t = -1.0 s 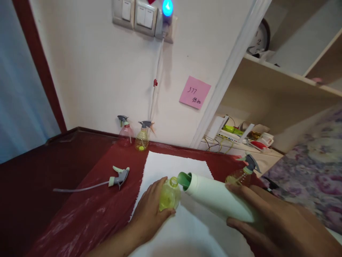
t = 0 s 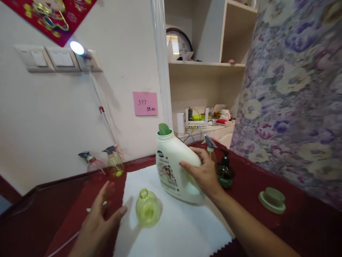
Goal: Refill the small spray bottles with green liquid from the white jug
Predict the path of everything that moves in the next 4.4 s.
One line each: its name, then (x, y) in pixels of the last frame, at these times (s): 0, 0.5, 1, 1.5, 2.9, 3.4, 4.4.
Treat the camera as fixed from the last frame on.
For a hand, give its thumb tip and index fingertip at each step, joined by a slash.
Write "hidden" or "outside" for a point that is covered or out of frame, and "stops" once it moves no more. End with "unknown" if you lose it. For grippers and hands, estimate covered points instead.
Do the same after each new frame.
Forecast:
grey and green spray head with tube: (99, 207) (95, 218) (92, 217) (67, 159) (139, 185) (139, 185) (143, 187)
right hand: (181, 161)/(189, 149) (184, 165)/(189, 154) (192, 194)/(189, 188) (142, 235)/(149, 190) (142, 233)/(147, 190) (142, 232)/(147, 190) (154, 209)/(157, 184)

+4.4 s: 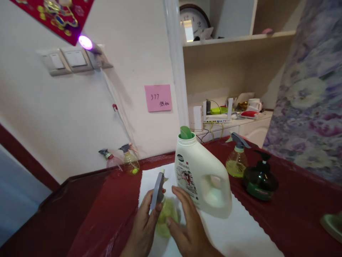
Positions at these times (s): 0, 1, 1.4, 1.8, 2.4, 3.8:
yellow-green spray bottle body: (167, 217) (157, 229) (154, 232) (155, 232) (161, 227) (164, 215)
grey and green spray head with tube: (158, 191) (154, 202) (152, 198) (152, 198) (148, 198) (157, 190)
left hand: (161, 200)/(163, 190) (165, 218)/(161, 200) (165, 209)/(158, 207) (159, 208)/(162, 208) (158, 205)/(161, 202) (163, 199)/(158, 191)
right hand: (170, 218)/(173, 190) (158, 210)/(160, 203) (151, 203)/(158, 201) (150, 202)/(157, 200) (146, 202)/(154, 197) (174, 219)/(168, 195)

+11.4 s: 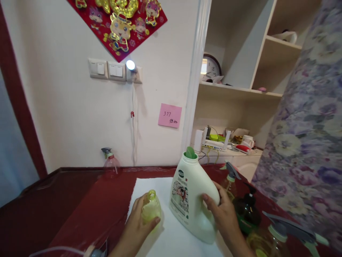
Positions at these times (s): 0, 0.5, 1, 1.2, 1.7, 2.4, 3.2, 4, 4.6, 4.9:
white detergent jug: (193, 198) (198, 203) (187, 207) (182, 210) (175, 209) (164, 206) (165, 202) stops
left hand: (157, 214)/(150, 194) (154, 215)/(149, 194) (149, 214)/(145, 193) (150, 216)/(146, 193) stops
right hand: (204, 191)/(208, 183) (208, 192)/(215, 178) unknown

